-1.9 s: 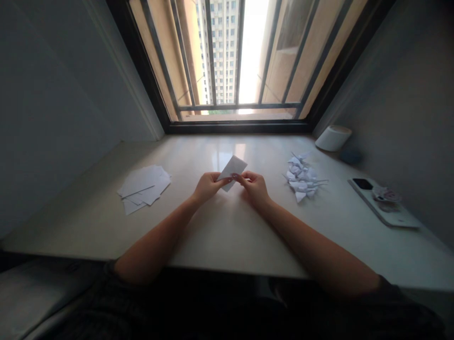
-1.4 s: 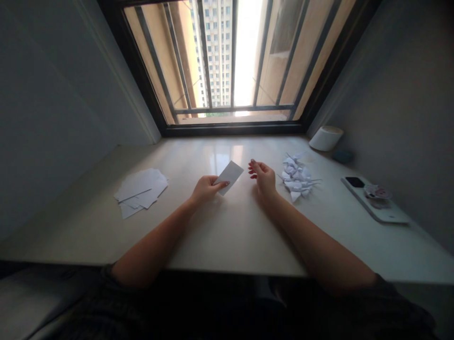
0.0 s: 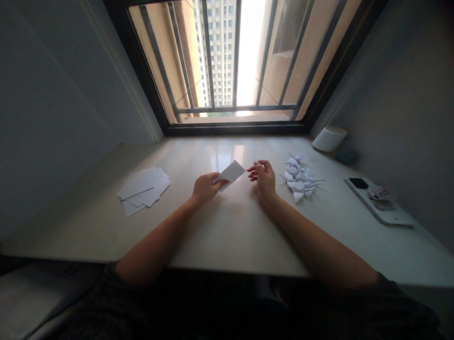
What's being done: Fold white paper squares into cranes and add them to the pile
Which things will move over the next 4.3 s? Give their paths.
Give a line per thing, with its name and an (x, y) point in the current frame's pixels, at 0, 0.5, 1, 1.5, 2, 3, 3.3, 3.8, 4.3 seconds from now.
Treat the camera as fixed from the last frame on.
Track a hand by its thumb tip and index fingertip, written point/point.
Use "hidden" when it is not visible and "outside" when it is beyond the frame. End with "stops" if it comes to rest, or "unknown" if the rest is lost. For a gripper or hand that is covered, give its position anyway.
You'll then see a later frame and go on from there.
white paper square: (231, 174) (232, 178) (236, 162) (231, 166) (228, 170) (225, 172) (225, 175) (227, 178) (232, 172)
left hand: (228, 181)/(224, 184) (225, 176)/(221, 174) (229, 176)/(228, 173) (227, 173)/(227, 177) (214, 164)/(214, 168) (208, 164)/(211, 174) (213, 163)/(213, 172) (209, 161)/(212, 165) (232, 181)/(230, 173)
right hand: (254, 163)/(254, 166) (229, 182)/(236, 188) (236, 172)/(236, 180) (229, 180)/(231, 186) (226, 185)/(229, 190) (225, 185)/(227, 189) (233, 176)/(230, 181) (233, 175)/(232, 180) (235, 175)/(234, 176)

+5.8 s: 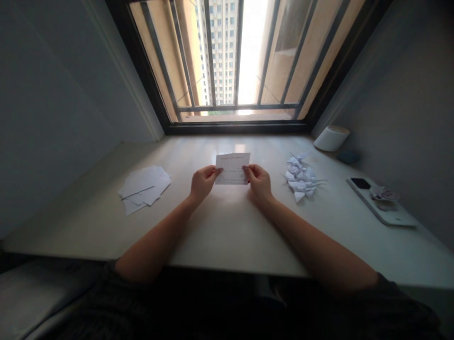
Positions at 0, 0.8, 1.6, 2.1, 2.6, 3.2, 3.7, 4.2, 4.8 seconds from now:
white paper square: (233, 169) (226, 163) (230, 162) (230, 166) (231, 172) (230, 179) stops
left hand: (223, 169)/(223, 172) (215, 165)/(216, 167) (220, 170)/(222, 172) (221, 175)/(223, 175) (225, 169)/(222, 156) (232, 177)/(230, 163) (230, 176)/(226, 162) (232, 179)/(229, 167) (230, 176)/(227, 171)
right hand: (245, 167)/(245, 169) (240, 177)/(234, 167) (239, 170)/(241, 174) (242, 169)/(244, 175) (240, 170)/(243, 166) (236, 173)/(238, 168) (235, 175)/(235, 165) (236, 174)/(239, 165) (234, 178)/(240, 162)

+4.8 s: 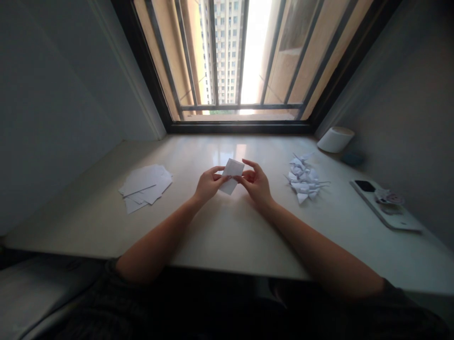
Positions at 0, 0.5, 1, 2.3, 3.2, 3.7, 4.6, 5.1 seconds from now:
white paper square: (231, 176) (233, 177) (232, 178) (232, 179) (236, 173) (234, 172) (232, 173) (239, 164)
left hand: (232, 176)/(229, 171) (230, 176)/(233, 169) (232, 177)/(230, 167) (231, 176)/(231, 167) (231, 174)/(229, 163) (229, 172)/(226, 162) (231, 174)/(230, 171) (239, 182)/(234, 171)
right hand: (236, 178)/(242, 162) (241, 172)/(241, 164) (241, 172)/(241, 164) (241, 172)/(240, 164) (234, 178)/(232, 179) (233, 177)/(237, 184) (235, 176)/(238, 183) (244, 168)/(244, 178)

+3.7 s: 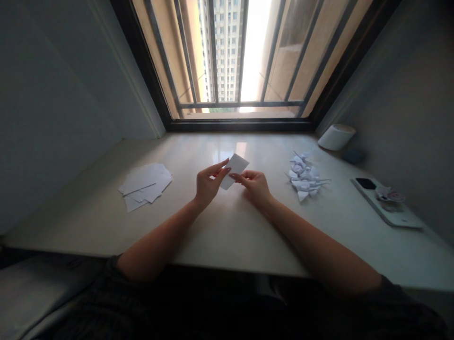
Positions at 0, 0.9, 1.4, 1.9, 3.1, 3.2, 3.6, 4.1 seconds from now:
white paper square: (234, 170) (233, 171) (240, 162) (235, 166) (230, 166) stops
left hand: (230, 170)/(227, 160) (231, 172)/(230, 169) (239, 180)/(234, 169) (234, 174)/(224, 164) (230, 171)/(220, 163) (230, 171)/(220, 164) (229, 171)/(220, 161) (226, 168)/(222, 166)
right hand: (233, 175)/(238, 182) (236, 174)/(239, 181) (244, 166)/(245, 176) (235, 174)/(238, 181) (247, 165)/(246, 171) (247, 165)/(245, 172) (236, 173)/(236, 176) (240, 169)/(238, 177)

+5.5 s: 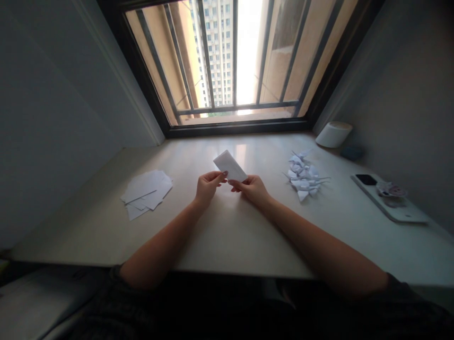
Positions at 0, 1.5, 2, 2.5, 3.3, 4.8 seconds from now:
right hand: (230, 182)/(232, 187) (242, 170)/(243, 177) (236, 175)/(238, 180) (233, 180)/(234, 178) (234, 179)/(231, 181) (232, 181)/(238, 165)

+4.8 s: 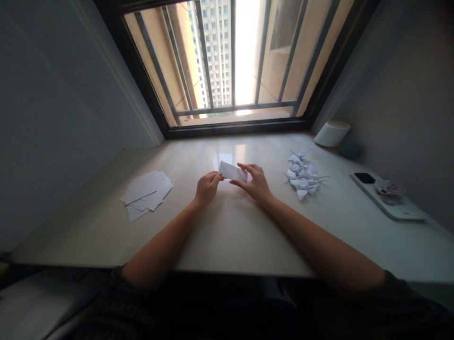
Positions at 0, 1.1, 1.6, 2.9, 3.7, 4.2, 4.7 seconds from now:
white paper square: (233, 172) (233, 167) (235, 175) (238, 180) (232, 176) (234, 179) (234, 180)
left hand: (221, 173)/(226, 181) (224, 173)/(218, 157) (223, 170)/(225, 181) (228, 180)/(229, 170) (225, 175)/(225, 169) (227, 178)/(225, 163) (228, 177)/(228, 167)
right hand: (231, 181)/(237, 165) (243, 169)/(242, 167) (245, 166)/(241, 169) (244, 167)/(241, 164) (243, 169)/(240, 165) stops

